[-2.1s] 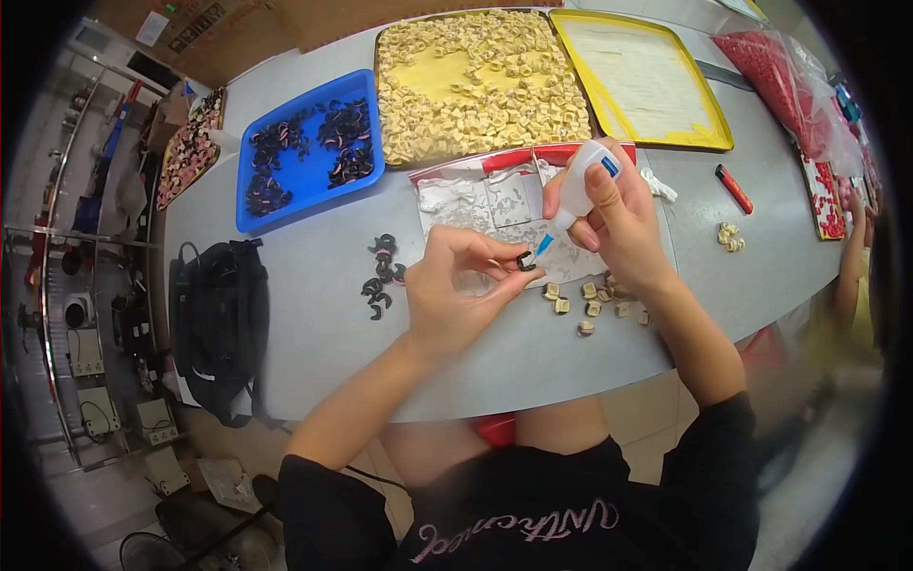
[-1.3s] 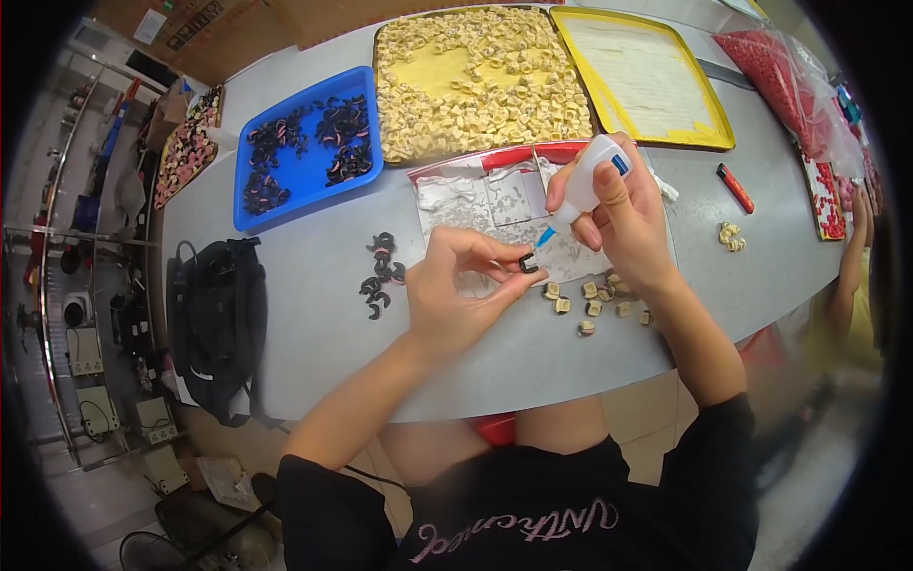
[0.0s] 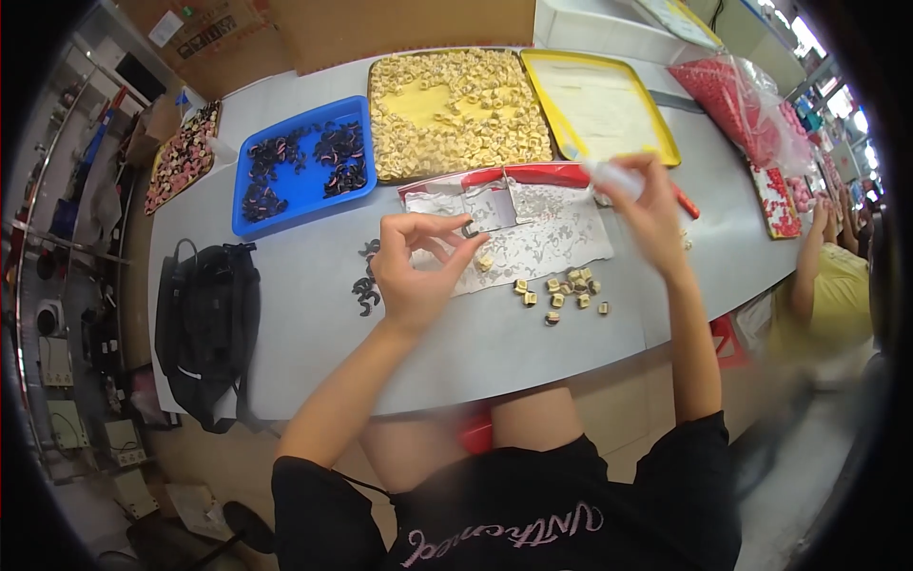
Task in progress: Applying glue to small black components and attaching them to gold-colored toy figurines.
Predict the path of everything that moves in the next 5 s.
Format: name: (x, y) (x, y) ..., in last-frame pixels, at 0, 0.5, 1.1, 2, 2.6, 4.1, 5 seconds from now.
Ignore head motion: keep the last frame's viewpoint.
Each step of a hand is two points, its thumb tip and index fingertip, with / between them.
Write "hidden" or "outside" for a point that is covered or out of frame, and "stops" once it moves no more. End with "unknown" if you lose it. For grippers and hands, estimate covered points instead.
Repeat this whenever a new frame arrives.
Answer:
white glue bottle with blue nozzle: (612, 177) (586, 231) (585, 230) hidden hidden hidden hidden
small black curved component: (469, 230) (465, 209) (458, 204) (475, 226) (478, 230) (502, 268) (510, 274)
small gold toy figurine: (484, 263) (484, 263) (484, 245) (483, 216) (483, 224) (507, 265) (513, 269)
left hand: (478, 241)/(433, 224) (476, 216)/(436, 205) (470, 212)/(433, 202) (486, 236)/(450, 219) (490, 241)/(449, 222) (508, 272)/(476, 258) (519, 314)/(528, 297)
right hand: (607, 183)/(616, 167) (578, 237)/(585, 222) (493, 265)/(497, 254) (501, 226)/(493, 209) (503, 233)/(495, 218) (512, 267)/(525, 215) (538, 315)/(531, 237)

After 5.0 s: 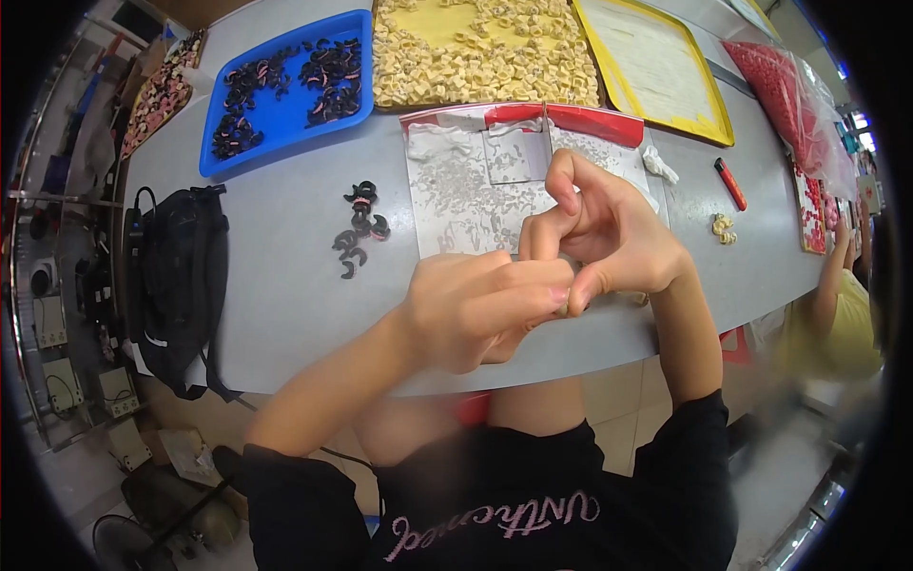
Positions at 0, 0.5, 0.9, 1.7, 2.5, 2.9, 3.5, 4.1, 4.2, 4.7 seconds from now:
small gold toy figurine: (549, 248) (554, 253) (559, 252) (541, 242) (540, 226) (542, 232) (543, 220) stops
left hand: (541, 300)/(562, 289) (558, 291)/(516, 179) (541, 274)/(517, 187) (530, 252)/(498, 208) (530, 232)/(497, 202) (529, 235)/(499, 202) (529, 221)/(510, 193) stops
right hand: (575, 318)/(573, 204) (567, 240)/(565, 155) (551, 285)/(537, 239) (533, 256)/(521, 226) (526, 244)/(522, 218) (526, 246)/(524, 219) (523, 249)/(516, 209) (522, 240)/(527, 215) stops

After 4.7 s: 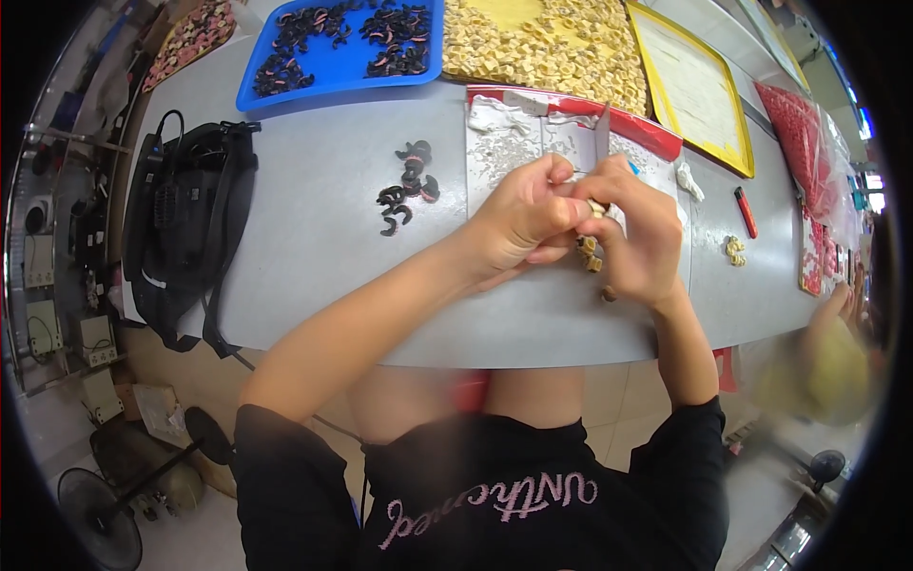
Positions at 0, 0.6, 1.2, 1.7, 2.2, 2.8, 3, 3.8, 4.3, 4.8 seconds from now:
white glue bottle with blue nozzle: hidden (661, 197) (651, 190) (694, 181) (693, 167) (703, 137) (712, 105) (683, 132) (685, 137) (693, 143)
small gold toy figurine: (595, 208) (669, 269) hidden hidden hidden hidden hidden hidden hidden hidden
small black curved component: hidden hidden hidden hidden (379, 168) (414, 113) (569, 123) (587, 187) (592, 193) (583, 188)
left hand: (591, 202)/(565, 182) (576, 174)/(569, 165) (415, 158)/(418, 120) (391, 155)/(408, 141) (403, 177)/(406, 164) (415, 124)/(415, 120) (559, 139)/(565, 119) (591, 210)/(598, 179) (596, 213)/(606, 180) (594, 218)/(594, 176)
right hand: (576, 222)/(578, 197) (668, 279)/(668, 253) (650, 206)/(659, 179) (695, 196)/(691, 177) (698, 173)/(685, 153) (721, 132)/(702, 125) (733, 100)/(708, 84) (722, 124)/(679, 114) (723, 124)/(680, 116) (730, 136)/(681, 127)

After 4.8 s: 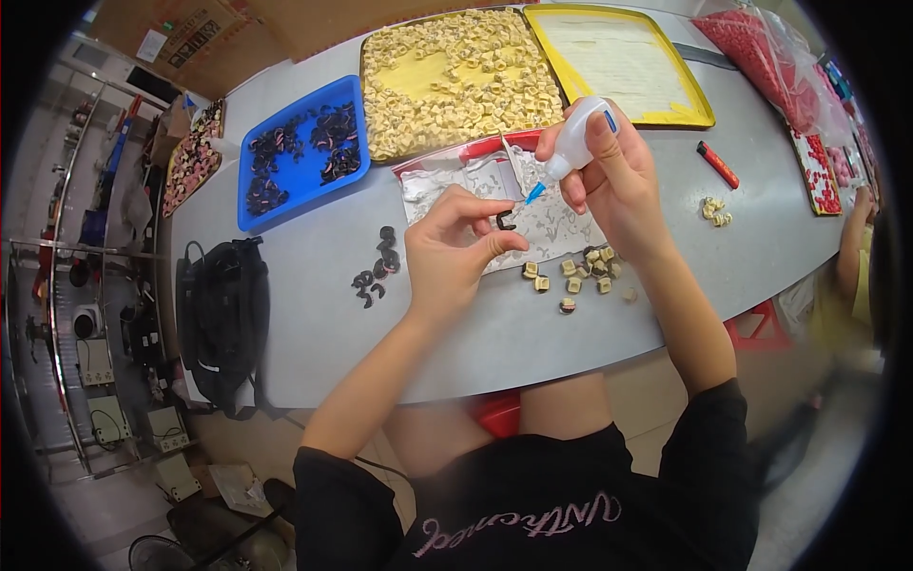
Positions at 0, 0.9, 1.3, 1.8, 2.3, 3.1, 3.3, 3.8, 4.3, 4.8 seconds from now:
white glue bottle with blue nozzle: (578, 137) (577, 145) (583, 145) (584, 146) (587, 144) (588, 144) (599, 133) (629, 204) (623, 214) (623, 214)
small black curved component: (505, 220) (509, 227) (507, 228) (509, 230) (513, 229) (513, 228) (507, 222) (489, 204) (505, 212) (509, 210)
left hand: (525, 243)/(511, 205) (531, 253)/(511, 211) (528, 248)/(514, 210) (528, 254)/(513, 212) (533, 256)/(516, 212) (532, 250)/(514, 211) (527, 245)/(512, 206) (508, 218)/(493, 187) (520, 229)/(509, 198) (527, 228)/(517, 198)
right hand: (609, 110)/(568, 125) (593, 134)/(564, 124) (591, 131)/(567, 122) (593, 133)/(568, 123) (599, 134)/(578, 126) (602, 131)/(584, 124) (624, 111)/(597, 113) (622, 211)/(632, 186) (702, 206)/(716, 202) (687, 196)/(696, 188)

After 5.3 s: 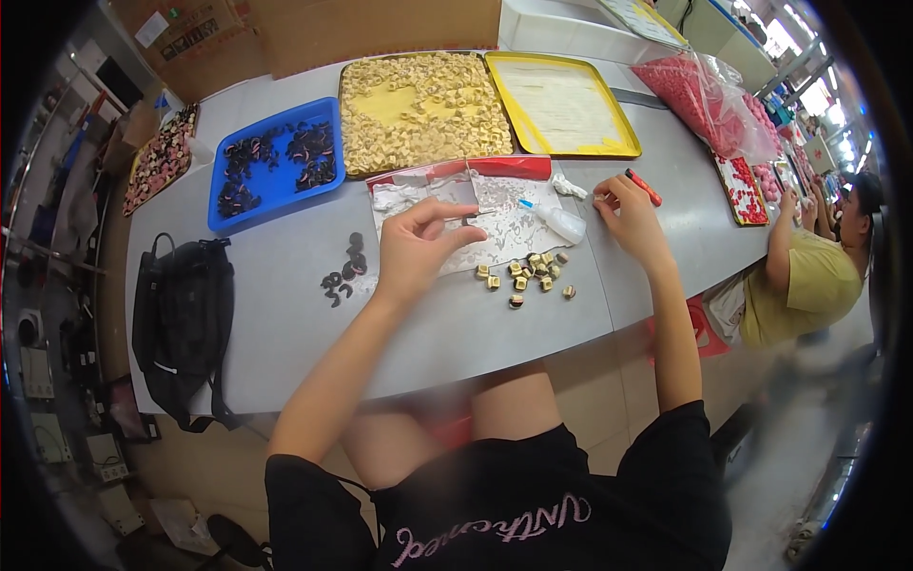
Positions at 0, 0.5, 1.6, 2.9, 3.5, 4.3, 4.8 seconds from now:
small black curved component: (468, 223) (458, 213) (451, 217) (494, 259) (491, 276) (462, 233) (473, 244)
small gold toy figurine: (599, 198) (503, 143) (465, 215) (503, 258) (499, 274) (462, 226) (477, 238)
left hand: (479, 239)/(471, 214) (474, 228)/(464, 207) (464, 234)/(455, 202) (500, 270)/(493, 245) (503, 283)/(491, 263) (464, 242)/(459, 220) (467, 246)/(477, 227)
right hand: (600, 205)/(601, 191) (501, 153)/(500, 140) (475, 214)/(469, 203) (510, 261)/(494, 209) (508, 284)/(501, 217) (481, 234)/(480, 188) (479, 243)/(469, 222)

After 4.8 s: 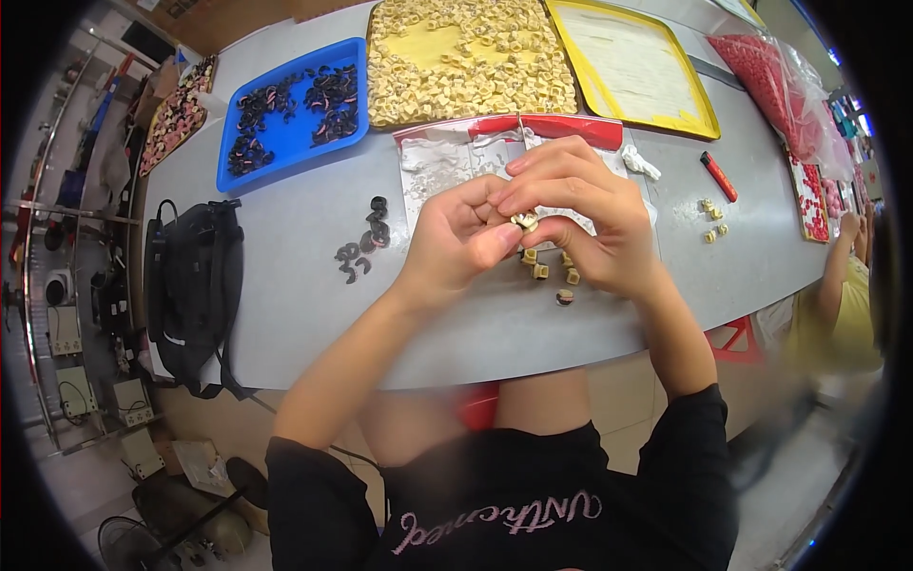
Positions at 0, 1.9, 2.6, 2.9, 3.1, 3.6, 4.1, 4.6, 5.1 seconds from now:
left hand: (511, 230)/(526, 205) (526, 230)/(502, 209) (513, 218)/(521, 199) (512, 219)/(531, 198) (516, 209)/(533, 191) (423, 134)/(444, 124) (341, 267)/(349, 230) (357, 262)/(354, 248) (334, 256)/(333, 240)
right hand: (527, 228)/(516, 202) (521, 232)/(503, 220) (521, 226)/(507, 198) (527, 225)/(512, 203) (528, 218)/(516, 197) (586, 236)/(578, 214) (629, 210)/(636, 179) (647, 195)/(662, 170) (645, 183)/(656, 163)

